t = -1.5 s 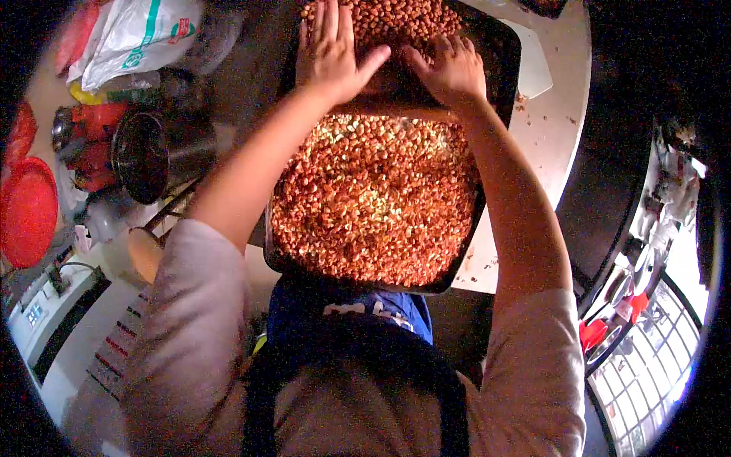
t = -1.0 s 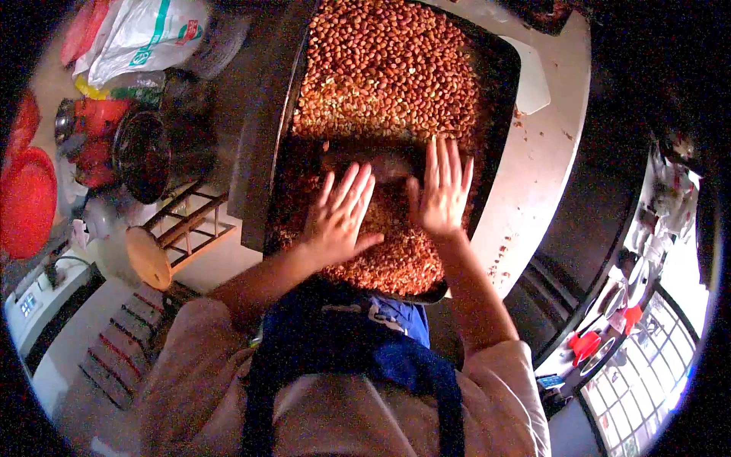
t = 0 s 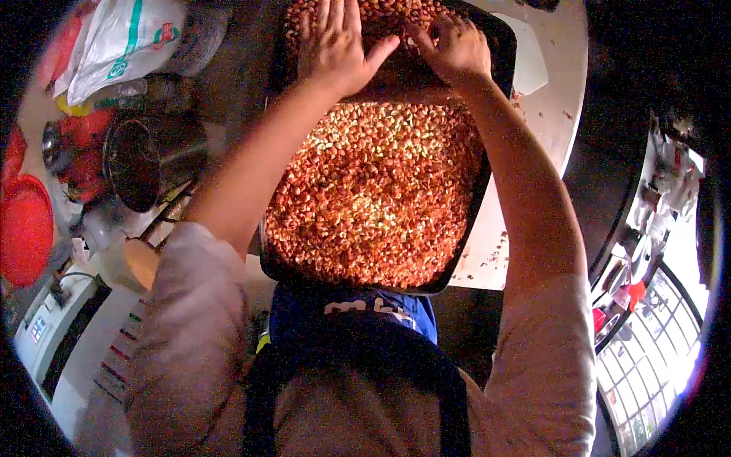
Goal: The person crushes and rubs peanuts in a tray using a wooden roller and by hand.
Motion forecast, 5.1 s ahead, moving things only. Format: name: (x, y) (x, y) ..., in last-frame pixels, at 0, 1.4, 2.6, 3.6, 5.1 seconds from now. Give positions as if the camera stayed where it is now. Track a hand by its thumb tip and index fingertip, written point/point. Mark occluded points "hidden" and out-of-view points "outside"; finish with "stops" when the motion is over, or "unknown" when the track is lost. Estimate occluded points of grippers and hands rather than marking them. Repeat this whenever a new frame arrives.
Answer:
wooden roller: (396, 78) (422, 127) (362, 74) (394, 102) (383, 164)
left hand: (391, 41)/outside (432, 187)/(421, 126) (349, 45)/outside (394, 126)/(365, 65) (341, 188)/(362, 134)
right hand: (408, 32)/(437, 15) (457, 135)/(481, 111) (370, 36)/(407, 1) (414, 95)/(432, 67) (456, 15)/(466, 16)

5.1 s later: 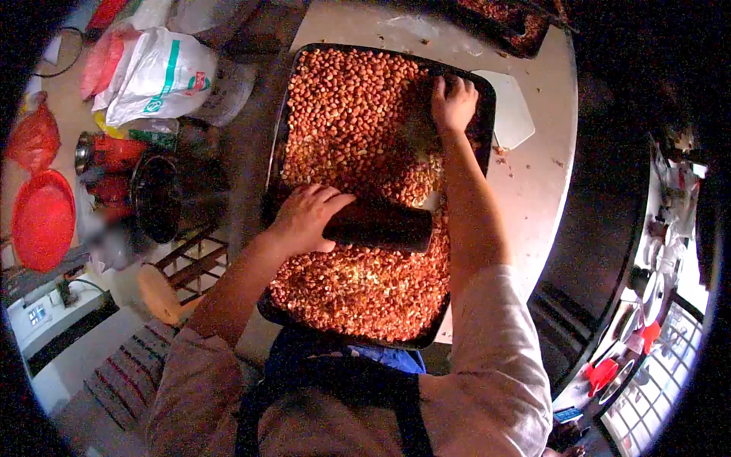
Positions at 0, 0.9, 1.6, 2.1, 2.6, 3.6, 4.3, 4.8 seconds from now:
wooden roller: (368, 223) (359, 176) (356, 192) (350, 133) (353, 147) (399, 165) (408, 166) (410, 169)
left hand: (330, 243)/(350, 195) (353, 143)/(317, 100) (355, 207)/(340, 148) (340, 109)/(305, 60) (339, 131)/(305, 88) (398, 174)/(388, 128) (409, 187)/(388, 130) (385, 193)/(399, 142)
right hand: (439, 78)/(449, 78) (386, 129)/(409, 114) (369, 200)/(396, 165) (357, 100)/(393, 76) (363, 122)/(392, 102) (427, 149)/(444, 126) (422, 154)/(446, 133) (422, 189)/(441, 140)

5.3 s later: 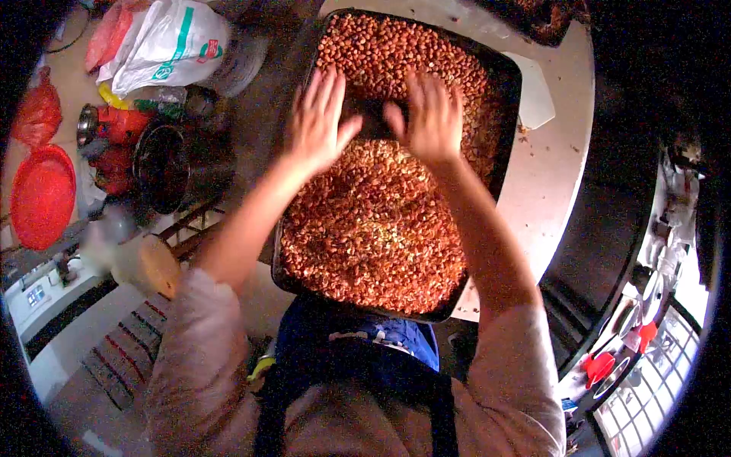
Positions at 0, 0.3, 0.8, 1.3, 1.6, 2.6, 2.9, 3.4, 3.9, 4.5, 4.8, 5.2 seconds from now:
wooden roller: (372, 118) (406, 96) (426, 132) (397, 178) (395, 180) (397, 123) (401, 149) (402, 117) (400, 152) (411, 115) (412, 118) (424, 133)
left hand: (358, 120)/(341, 73) (396, 82)/(368, 34) (408, 162)/(416, 109) (353, 195)/(377, 152) (351, 200)/(376, 155) (389, 92)/(362, 48) (394, 158)/(379, 103) (400, 83)/(372, 38) (364, 173)/(381, 129) (407, 112)/(384, 58) (411, 134)/(386, 84) (425, 157)/(402, 99)
right hand: (388, 107)/(411, 68) (414, 65)/(447, 42) (443, 140)/(466, 112) (459, 51)/(484, 55) (418, 103)/(423, 84) (419, 83)/(451, 64) (423, 152)/(441, 131) (422, 81)/(448, 72) (416, 177)/(428, 127) (428, 100)/(456, 75) (427, 111)/(451, 87) (441, 126)/(464, 103)

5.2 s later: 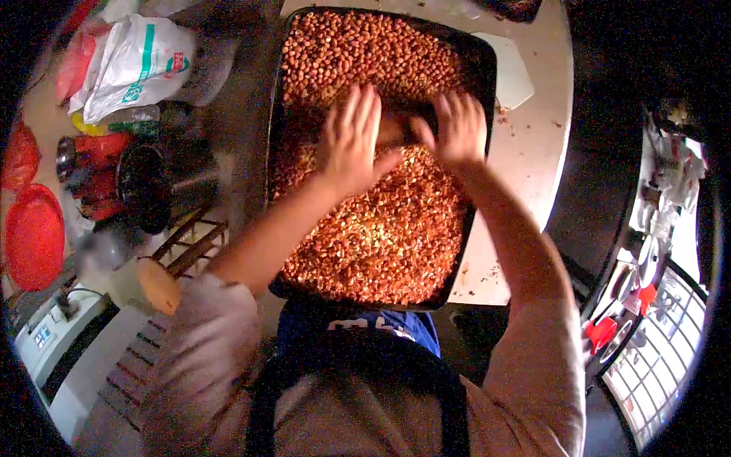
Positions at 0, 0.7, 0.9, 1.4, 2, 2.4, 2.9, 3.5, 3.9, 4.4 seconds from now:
wooden roller: (400, 129) (429, 123) (422, 91) (430, 97) (345, 92) (364, 87) (377, 97) (397, 141) (382, 178) (370, 127)
left hand: (403, 154)/(374, 97) (433, 163)/(415, 105) (428, 103)/(395, 52) (406, 113)/(411, 72) (322, 55)/(292, 20) (346, 52)/(298, 21) (367, 74)/(329, 31) (359, 161)/(374, 111) (343, 201)/(362, 151) (367, 100)/(335, 58)
right hand: (417, 119)/(439, 92) (449, 120)/(466, 95) (433, 78)/(447, 52) (442, 116)/(455, 64) (355, 45)/(382, 10) (374, 48)/(402, 20) (392, 64)/(418, 42) (459, 48)/(470, 45) (397, 73)/(401, 61) (386, 84)/(414, 59)

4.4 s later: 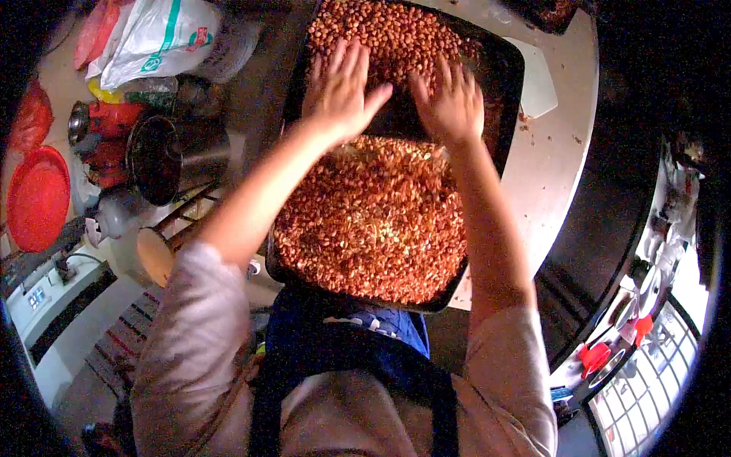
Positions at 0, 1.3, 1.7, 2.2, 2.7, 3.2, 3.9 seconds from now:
wooden roller: (391, 117) (390, 81) (397, 115) (407, 102) (380, 169) (390, 121) (399, 126)
left hand: (390, 89)/(362, 43) (376, 103)/(376, 52) (400, 159)/(373, 88) (410, 130)/(387, 64) (357, 196)/(358, 149) (386, 138)/(366, 79) (368, 149)/(380, 97)
right hand: (412, 75)/(443, 54) (411, 91)/(424, 47) (427, 110)/(443, 87) (416, 97)/(444, 69) (401, 186)/(411, 141) (395, 123)/(426, 91) (411, 144)/(431, 93)

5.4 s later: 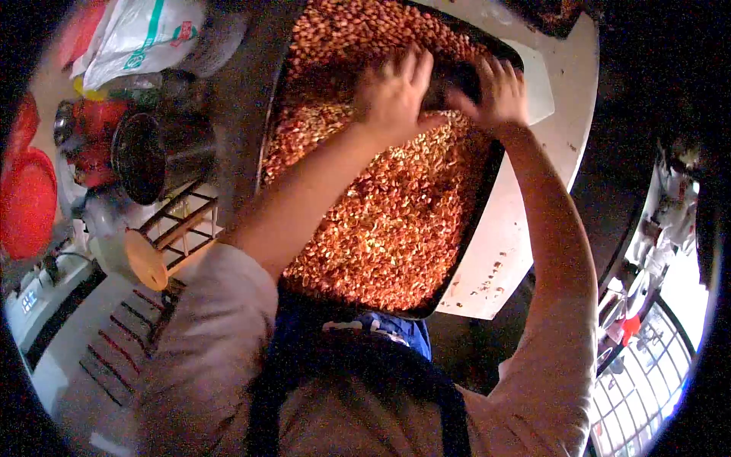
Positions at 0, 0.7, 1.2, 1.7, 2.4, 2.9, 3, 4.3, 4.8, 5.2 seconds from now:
wooden roller: (443, 89) (356, 77) (402, 98) (346, 177) (263, 206) (260, 205) (259, 209) (263, 199) stops
left hand: (437, 117)/(424, 50) (340, 45)/(300, 3) (409, 123)/(381, 51) (334, 229)/(329, 175) (263, 258)/(260, 216) (259, 246)/(259, 216) (257, 249)/(258, 218) (261, 240)/(257, 205) (258, 239)/(265, 213) (258, 239)/(257, 205)
right hand: (463, 90)/(475, 47) (370, 40)/(413, 12) (421, 87)/(448, 59) (460, 95)/(478, 81) (327, 127)/(313, 99) (319, 213)/(302, 198) (330, 251)/(317, 235) (312, 136)/(317, 135) (314, 117)/(326, 129) (280, 137)/(299, 139)

